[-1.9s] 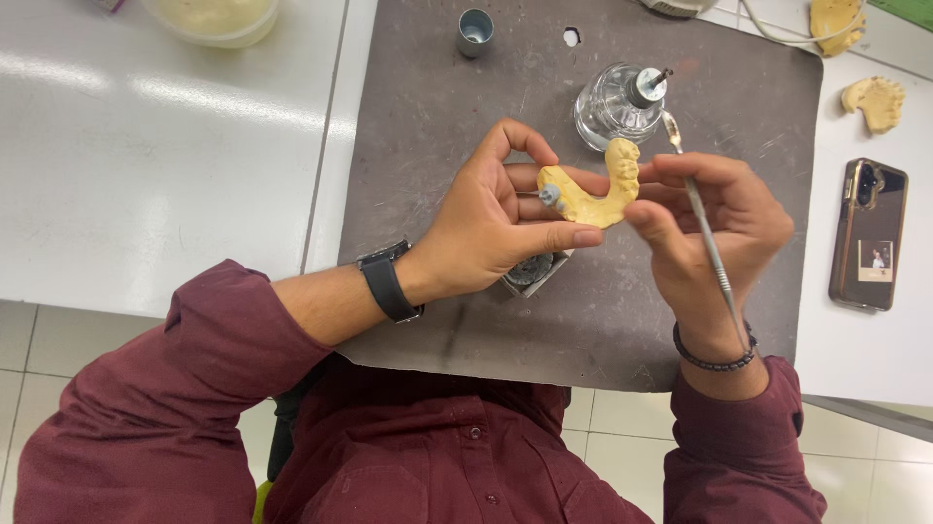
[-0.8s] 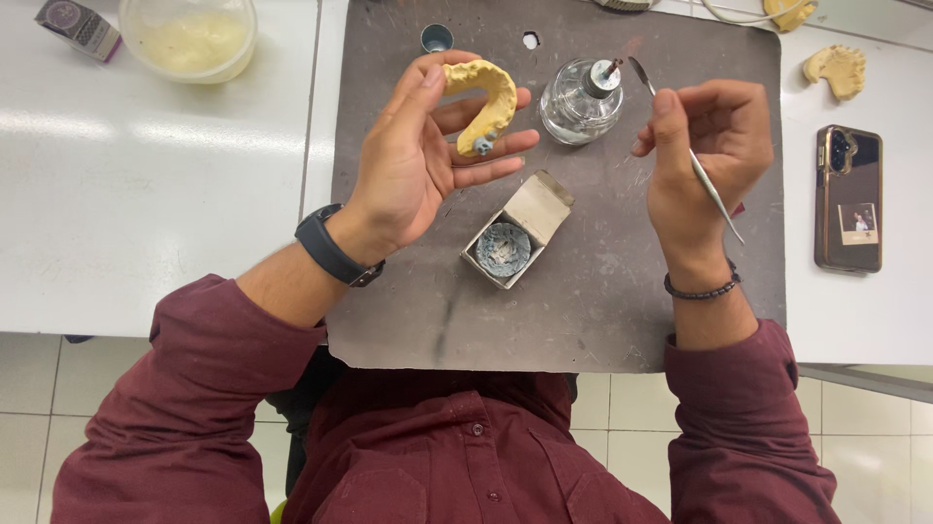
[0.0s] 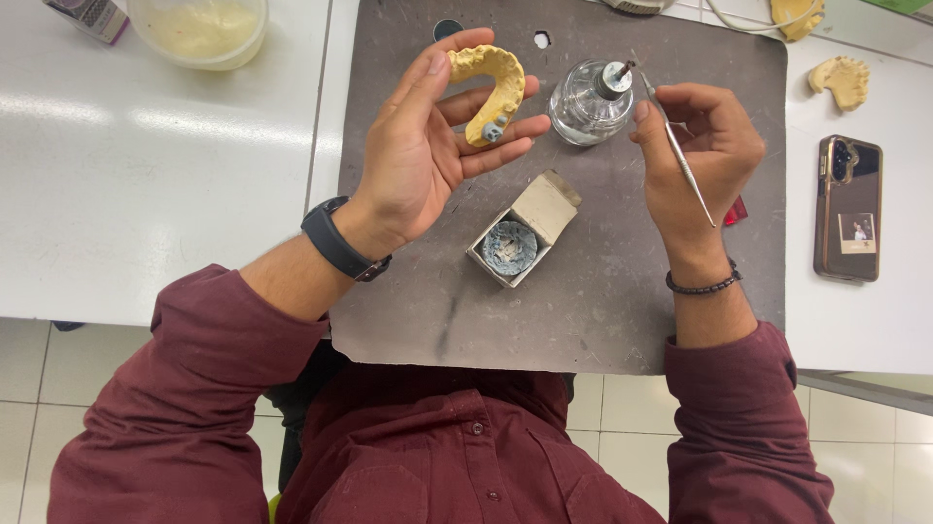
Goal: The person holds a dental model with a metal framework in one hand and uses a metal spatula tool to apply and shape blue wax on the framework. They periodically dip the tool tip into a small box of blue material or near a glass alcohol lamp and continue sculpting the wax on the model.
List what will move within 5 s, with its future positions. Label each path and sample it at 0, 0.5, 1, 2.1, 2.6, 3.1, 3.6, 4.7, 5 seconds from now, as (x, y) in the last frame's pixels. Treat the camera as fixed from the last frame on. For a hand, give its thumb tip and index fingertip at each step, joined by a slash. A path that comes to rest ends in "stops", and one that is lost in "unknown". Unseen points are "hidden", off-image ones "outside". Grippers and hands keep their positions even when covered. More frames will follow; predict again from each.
yellow dental arch model with blue wax tooth: (503, 87) (538, 128) stops
metal wax spatula: (675, 143) (618, 234) (614, 254) stops
left hand: (431, 57)/(489, 34) (480, 95)/(529, 76) stops
right hand: (642, 102)/(662, 92) (569, 199)/(583, 195) (566, 214)/(581, 211) (559, 214)/(577, 222) stops

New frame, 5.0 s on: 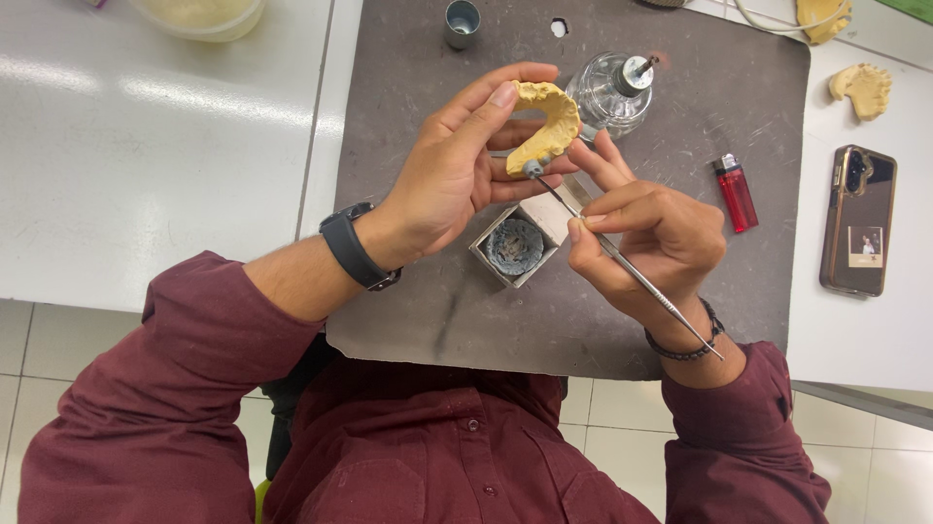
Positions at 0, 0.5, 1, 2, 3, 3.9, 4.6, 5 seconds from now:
yellow dental arch model with blue wax tooth: (557, 124) (557, 154) (546, 184) (577, 161) (544, 119) (485, 93) (485, 95) (530, 89)
metal wax spatula: (625, 262) (702, 230) (613, 220) (639, 205) (721, 163) (684, 139) stops
left hand: (499, 91)/(551, 74) (509, 95)/(565, 101) (527, 149)/(545, 194) (549, 151)/(581, 123) (536, 132)/(536, 71) (480, 92)/(504, 75) (481, 101)/(508, 74) (506, 113)/(555, 56)
right hand: (574, 215)/(594, 224) (707, 226)/(680, 182) (555, 206)/(592, 166) (588, 195)/(626, 154) (735, 115)/(680, 96) (664, 101)/(674, 94) stops

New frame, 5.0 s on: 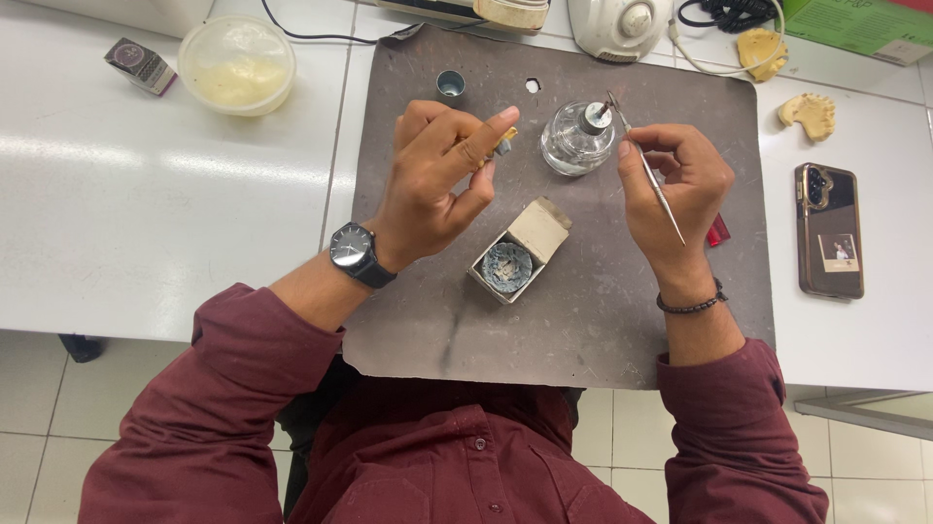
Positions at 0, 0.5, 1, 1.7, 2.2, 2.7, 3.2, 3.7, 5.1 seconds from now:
yellow dental arch model with blue wax tooth: (500, 141) (462, 137) (459, 137) (462, 138) (506, 187) (521, 208) stops
metal wax spatula: (647, 170) (662, 195) (596, 268) (594, 259) (651, 218) (646, 245) stops
left hand: (485, 162)/(514, 114) (461, 140)/(483, 112) (463, 136)/(481, 115) (464, 134)/(487, 115) (488, 176)/(542, 150) (506, 205)/(553, 170) stops
right hand: (628, 141)/(633, 134) (626, 155)/(627, 148) (536, 268)/(559, 263) (533, 261)/(550, 257) (598, 209)/(618, 201) (589, 205)/(613, 217) stops

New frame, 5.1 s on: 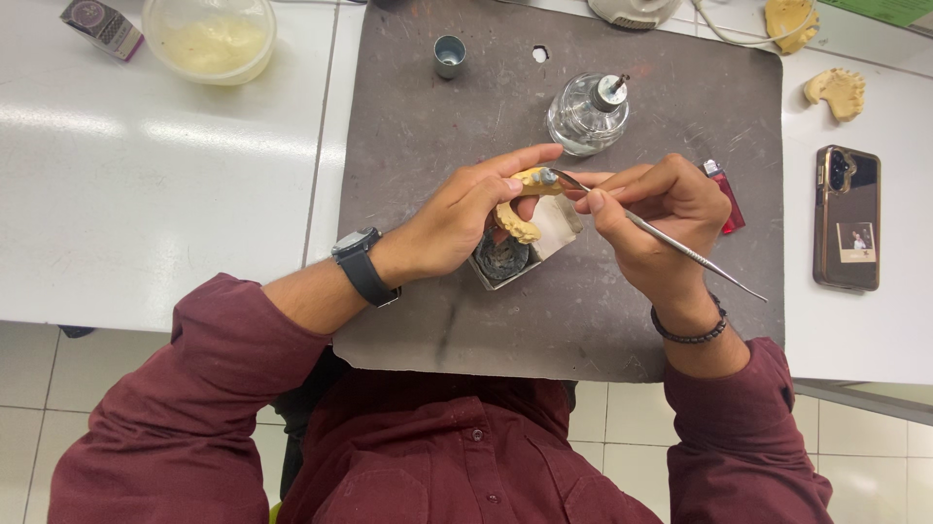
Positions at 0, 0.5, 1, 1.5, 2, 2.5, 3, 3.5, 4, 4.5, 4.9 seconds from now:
yellow dental arch model with blue wax tooth: (525, 192) (525, 193) (524, 194) (524, 194) (524, 194) (556, 168) (563, 178) (566, 183) (559, 184) (532, 164) (535, 160)
metal wax spatula: (659, 234) (660, 235) (666, 238) (658, 236) (666, 230) (700, 208) (677, 203) (670, 188) (662, 194) (658, 196) (652, 196)
left hand: (508, 182)/(558, 148) (509, 184)/(558, 150) (509, 185)/(558, 149) (510, 187)/(558, 151) (511, 179)/(560, 154) (545, 197)/(556, 97) (548, 206)/(548, 118) (551, 215)/(553, 120) (551, 224)/(543, 136) (543, 199)/(509, 129) (541, 195)/(506, 129)
right hand: (595, 190)/(621, 201) (595, 190)/(620, 203) (607, 190)/(627, 203) (592, 191)/(619, 203) (611, 181)/(637, 192) (671, 152)/(687, 168) (608, 176)/(623, 151) (604, 169)/(618, 149) (594, 168)/(596, 156) (620, 154)/(594, 160) (608, 161)/(593, 163)

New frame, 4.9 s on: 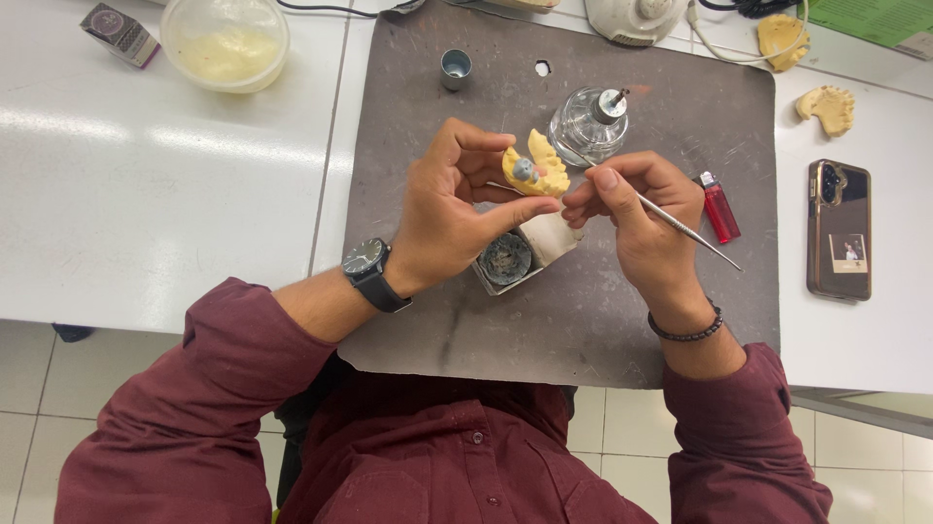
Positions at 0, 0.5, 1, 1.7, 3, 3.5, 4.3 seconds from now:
yellow dental arch model with blue wax tooth: (538, 172) (548, 169) (537, 186) (499, 160) (481, 134) stops
metal wax spatula: (650, 207) (653, 208) (643, 208) (674, 202) (673, 191) (603, 258) (597, 256)
left hand: (543, 206)/(510, 142) (543, 204)/(518, 134) (515, 201)/(546, 116) (481, 139)/(531, 141) (466, 120)/(488, 119) (482, 133)/(492, 122) (472, 124)/(493, 122)
right hand: (608, 173)/(593, 175) (605, 174)/(597, 175) (574, 195)/(593, 170) (633, 162)/(631, 158) (625, 152)/(641, 149) (533, 249)/(564, 252) (534, 247)/(559, 245)

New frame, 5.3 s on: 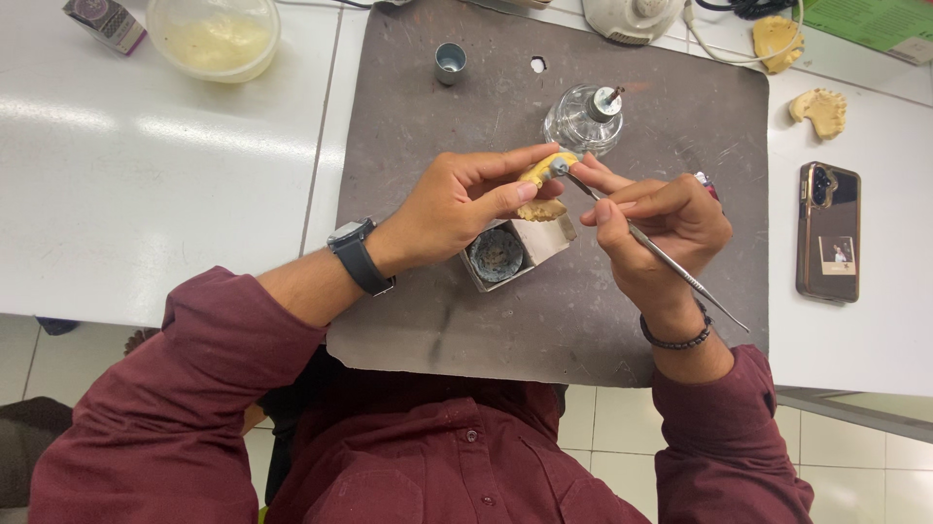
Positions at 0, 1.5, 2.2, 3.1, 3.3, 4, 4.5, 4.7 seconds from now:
yellow dental arch model with blue wax tooth: (545, 178) (431, 65) (431, 63) (518, 162) stops
metal wax spatula: (653, 249) (678, 211) (677, 210) (640, 220) (641, 220) (636, 223) stops
left hand: (529, 190)/(557, 147) (414, 46)/(450, 46) (411, 46)/(448, 44) (527, 169)/(545, 145) stops
right hand: (604, 195)/(625, 208) (651, 144)/(669, 162) (650, 145)/(667, 166) (586, 173)/(610, 187) (581, 173)/(604, 188) (571, 177)/(593, 188) stops

